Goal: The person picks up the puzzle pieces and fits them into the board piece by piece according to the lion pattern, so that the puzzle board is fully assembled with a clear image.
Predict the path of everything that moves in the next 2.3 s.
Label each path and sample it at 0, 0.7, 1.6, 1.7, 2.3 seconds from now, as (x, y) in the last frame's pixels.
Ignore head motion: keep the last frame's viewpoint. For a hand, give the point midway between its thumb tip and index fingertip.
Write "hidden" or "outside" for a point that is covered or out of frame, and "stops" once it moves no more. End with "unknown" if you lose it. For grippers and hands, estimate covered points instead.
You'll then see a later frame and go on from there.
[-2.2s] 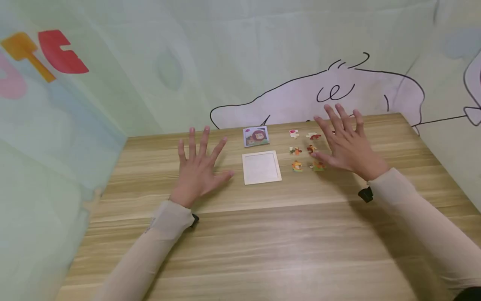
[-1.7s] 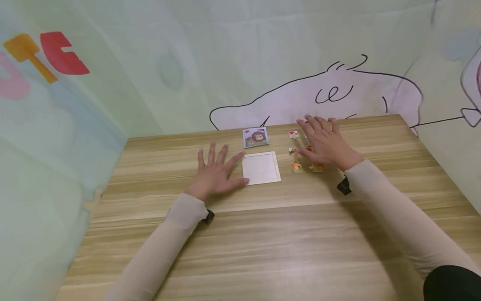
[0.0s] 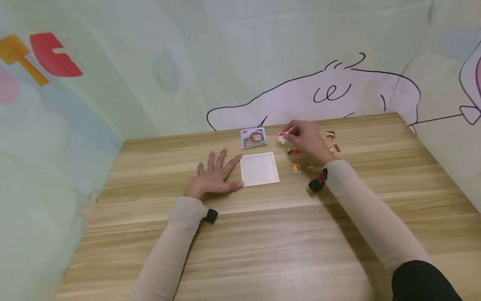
white puzzle piece with pink mark: (283, 136) (256, 157) (249, 163) stops
right hand: (275, 135) (249, 153) (242, 158) stops

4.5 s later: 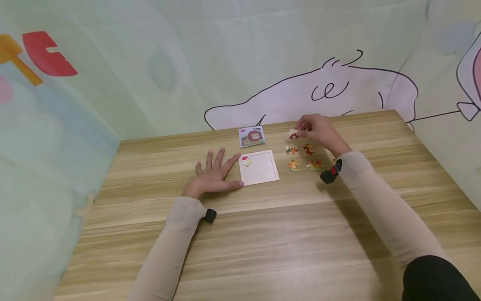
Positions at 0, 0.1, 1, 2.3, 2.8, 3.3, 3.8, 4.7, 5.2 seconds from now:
white puzzle piece with red mane arc: (295, 135) (288, 137) (257, 158) stops
puzzle piece with dark corner: (328, 132) (328, 132) (328, 132) (328, 132) (328, 132) (328, 132) (328, 132) (327, 131) (308, 133)
right hand: (287, 133) (282, 135) (251, 153) (248, 155) (248, 153) (273, 137) (309, 126) (316, 129) (297, 131)

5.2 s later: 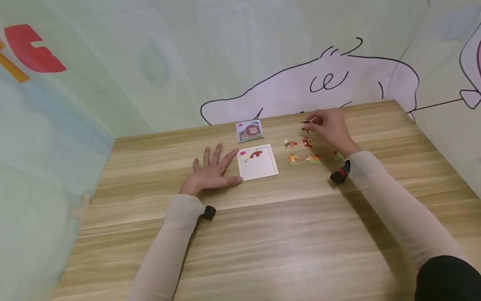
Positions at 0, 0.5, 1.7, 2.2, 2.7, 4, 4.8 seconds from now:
puzzle piece with dark corner: (307, 126) (283, 138) (263, 151) stops
orange, green and white puzzle piece: (291, 143) hidden hidden hidden hidden (289, 143) (274, 142)
right hand: (295, 125) (272, 136) (255, 149) (253, 148) (252, 146) (280, 143) (265, 141)

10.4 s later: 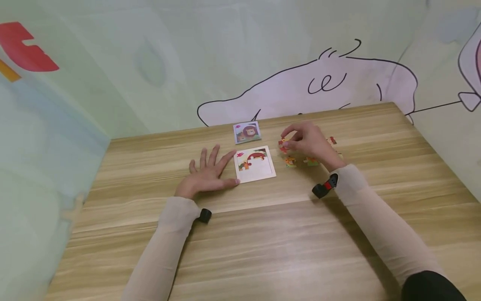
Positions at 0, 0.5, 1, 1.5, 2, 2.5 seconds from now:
red and orange puzzle piece: (284, 145) (267, 159) (260, 161) (253, 163) stops
right hand: (273, 142) (257, 151) (249, 155) (243, 159) stops

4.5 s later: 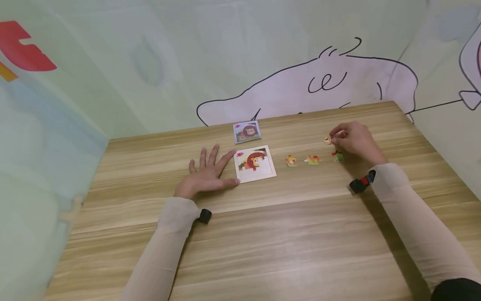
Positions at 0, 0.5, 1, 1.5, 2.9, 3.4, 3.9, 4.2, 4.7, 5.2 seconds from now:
lion face puzzle piece: (330, 140) (329, 139) (313, 141) (298, 145) (261, 161) stops
right hand: (320, 138) (322, 138) (307, 140) (291, 144) (255, 157) (255, 158) (253, 158) (249, 158) (261, 148) (277, 153)

